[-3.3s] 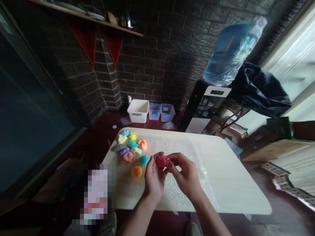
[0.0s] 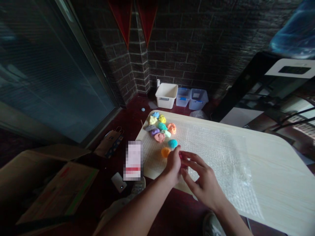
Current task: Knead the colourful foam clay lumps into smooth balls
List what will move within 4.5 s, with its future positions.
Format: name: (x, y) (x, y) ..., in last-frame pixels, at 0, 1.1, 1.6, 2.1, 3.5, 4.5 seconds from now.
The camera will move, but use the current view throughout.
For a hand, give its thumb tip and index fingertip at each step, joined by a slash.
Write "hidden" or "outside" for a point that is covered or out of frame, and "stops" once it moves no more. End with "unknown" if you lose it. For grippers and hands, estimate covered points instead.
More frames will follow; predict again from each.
hot pink foam clay lump: (181, 157) hidden (209, 159) (191, 163) (187, 162) (199, 153)
left hand: (181, 145)/(184, 156) (201, 157)/(209, 161) (194, 150)/(200, 154) (186, 144)/(195, 150) (188, 147)/(191, 163) (204, 155)/(201, 150)
right hand: (185, 169)/(179, 161) (226, 146)/(228, 169) (223, 146)/(208, 155) (201, 156)/(194, 153) (204, 153)/(198, 154) (198, 159)/(198, 151)

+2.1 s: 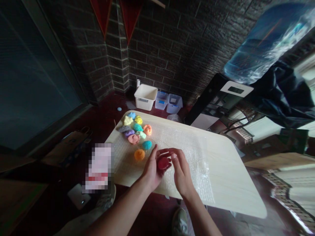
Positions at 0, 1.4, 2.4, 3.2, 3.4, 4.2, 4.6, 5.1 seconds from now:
hot pink foam clay lump: (163, 163) (159, 162) (170, 152) (173, 155) (171, 155) (172, 156) stops
left hand: (159, 144)/(167, 150) (161, 148)/(163, 163) (174, 154)/(172, 150) (175, 156)/(174, 149) (174, 156)/(173, 151) (174, 156)/(173, 152) stops

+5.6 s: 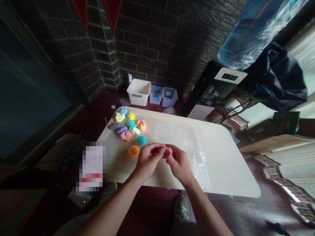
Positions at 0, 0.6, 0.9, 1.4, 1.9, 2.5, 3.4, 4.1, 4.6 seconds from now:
left hand: (167, 148)/(167, 147) (166, 146)/(166, 142) (165, 146)/(165, 139) (164, 144)/(164, 141) (164, 145)/(165, 146) (166, 145)/(164, 142) (166, 145)/(166, 143) (166, 147)/(166, 147) (162, 149)/(160, 143)
right hand: (164, 151)/(160, 149) (167, 148)/(162, 145) (167, 148)/(163, 147) (164, 149)/(166, 144) (167, 150)/(164, 148) (164, 152)/(167, 141) (171, 147)/(169, 140) (169, 150)/(166, 148) (166, 150)/(169, 145)

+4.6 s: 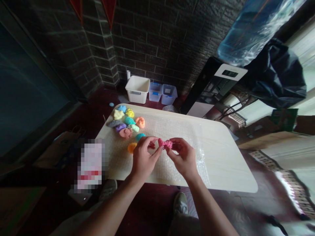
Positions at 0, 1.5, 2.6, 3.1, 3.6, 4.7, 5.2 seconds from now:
hot pink foam clay lump: (165, 144) (166, 148) (161, 153) (164, 155) (160, 144) hidden (165, 147)
left hand: (162, 146)/(160, 140) (166, 149)/(168, 142) (156, 144)/(160, 152) (158, 147)/(162, 156) (155, 141)/(157, 148) (165, 149)/(168, 150) (170, 151)/(165, 145)
right hand: (166, 148)/(169, 142) (165, 144)/(165, 145) (168, 144)/(165, 158) (169, 144)/(165, 161) (166, 144)/(164, 139) (178, 140)/(186, 152) (173, 141)/(163, 139)

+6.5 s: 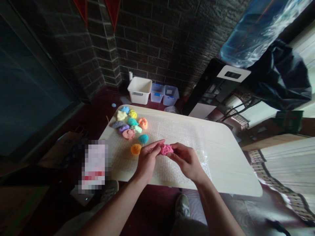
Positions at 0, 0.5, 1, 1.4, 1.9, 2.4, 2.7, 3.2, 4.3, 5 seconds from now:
hot pink foam clay lump: (166, 149) (165, 145) (163, 156) (165, 163) (161, 158) (159, 154) (157, 152) hidden (154, 154) (160, 159)
left hand: (163, 144)/(165, 140) (162, 141)/(165, 141) (160, 145)/(162, 155) (167, 149)/(167, 162) (172, 154)/(162, 166) (158, 139)/(155, 154) (156, 135)/(160, 148) (158, 139)/(167, 155) (153, 140)/(163, 143) (158, 142)/(162, 155)
right hand: (167, 153)/(165, 150) (166, 148)/(166, 148) (159, 157)/(157, 161) (162, 161)/(171, 156) (164, 160)/(172, 160) (174, 148)/(170, 150) (175, 146)/(171, 145) (162, 157)/(158, 154) (156, 161)/(151, 144) (165, 156)/(160, 146)

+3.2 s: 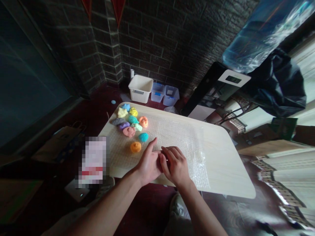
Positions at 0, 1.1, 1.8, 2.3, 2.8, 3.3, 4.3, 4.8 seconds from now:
hot pink foam clay lump: hidden (154, 153) (160, 157) (161, 154) (163, 150) (164, 147) (165, 157) hidden
left hand: (158, 138)/(167, 154) (153, 138)/(163, 143) (158, 141)/(162, 154) (162, 142)/(177, 165) (164, 148)/(173, 156) (171, 150)/(163, 151) unknown
right hand: (162, 155)/(157, 153) (156, 159)/(152, 143) (166, 154)/(161, 144) (170, 149)/(172, 161) (184, 138)/(186, 155) (180, 142)/(165, 140) (172, 146)/(167, 142) (183, 143)/(175, 156)

